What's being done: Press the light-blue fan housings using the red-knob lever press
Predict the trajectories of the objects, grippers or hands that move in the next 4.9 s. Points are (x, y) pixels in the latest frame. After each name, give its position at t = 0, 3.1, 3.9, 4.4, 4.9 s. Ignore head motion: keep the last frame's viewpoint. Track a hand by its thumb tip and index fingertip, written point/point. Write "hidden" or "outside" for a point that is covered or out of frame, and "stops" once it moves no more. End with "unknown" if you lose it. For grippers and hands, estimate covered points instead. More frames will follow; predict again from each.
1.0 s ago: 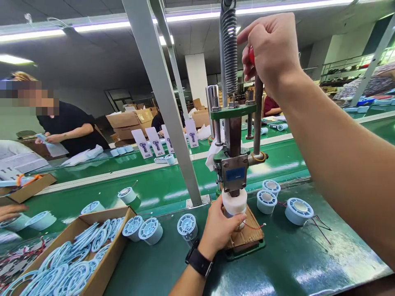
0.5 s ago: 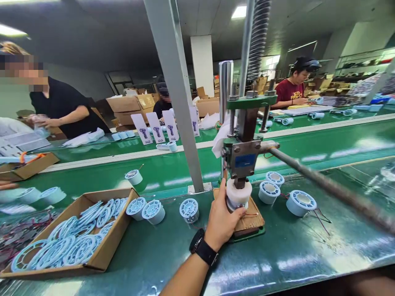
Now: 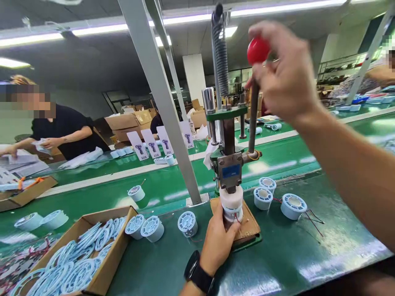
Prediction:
red-knob press lever: (255, 92) (266, 89) (266, 89) (266, 89) (249, 93)
light-blue fan housing: (232, 215) hidden (207, 276) (207, 256) (207, 239)

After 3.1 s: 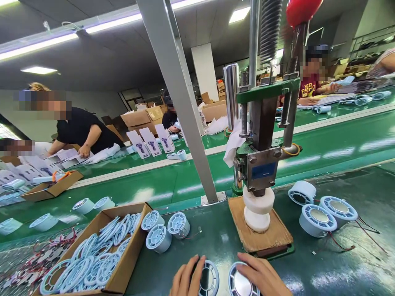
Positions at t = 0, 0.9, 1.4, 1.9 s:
red-knob press lever: (296, 66) (296, 66) (296, 66) (274, 72)
light-blue fan housing: hidden (230, 283) (228, 260) (227, 241)

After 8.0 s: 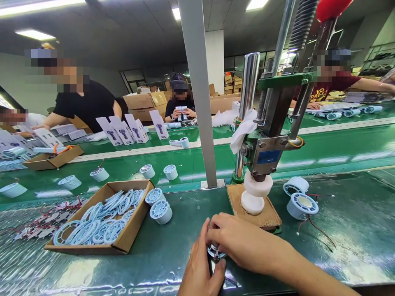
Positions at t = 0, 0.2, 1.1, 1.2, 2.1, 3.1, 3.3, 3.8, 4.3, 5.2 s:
light-blue fan housing: (216, 249) (217, 249) (217, 247) (216, 246) (213, 242) (215, 245) (212, 241) (213, 249) (215, 249) (214, 244)
right hand: (222, 247)/(208, 244) (222, 246)/(213, 245) (226, 241)/(219, 247) (227, 240)/(218, 246) (222, 243)/(213, 243) (218, 249)/(211, 245) (220, 251)/(217, 247) (218, 252)/(213, 245) (218, 248)/(218, 248) (218, 249)/(219, 248)

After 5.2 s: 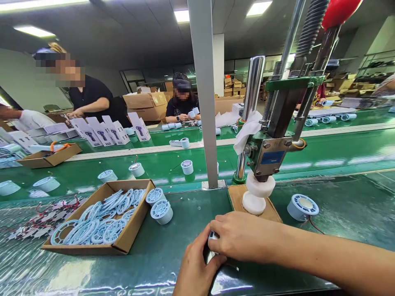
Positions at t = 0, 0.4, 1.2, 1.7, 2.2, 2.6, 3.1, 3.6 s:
left hand: (222, 252)/(216, 223) (221, 256)/(215, 224) (222, 255)/(215, 225) (222, 252)/(215, 225) (219, 253)/(215, 225) (216, 254)/(206, 218) (216, 256)/(204, 218) (221, 259)/(206, 220)
right hand: (221, 249)/(221, 248) (223, 247)/(222, 245) (224, 246)/(224, 246) (227, 242)/(225, 243) (217, 220)/(217, 223) (203, 178)/(212, 200) (228, 242)/(219, 240) (228, 243)/(217, 240)

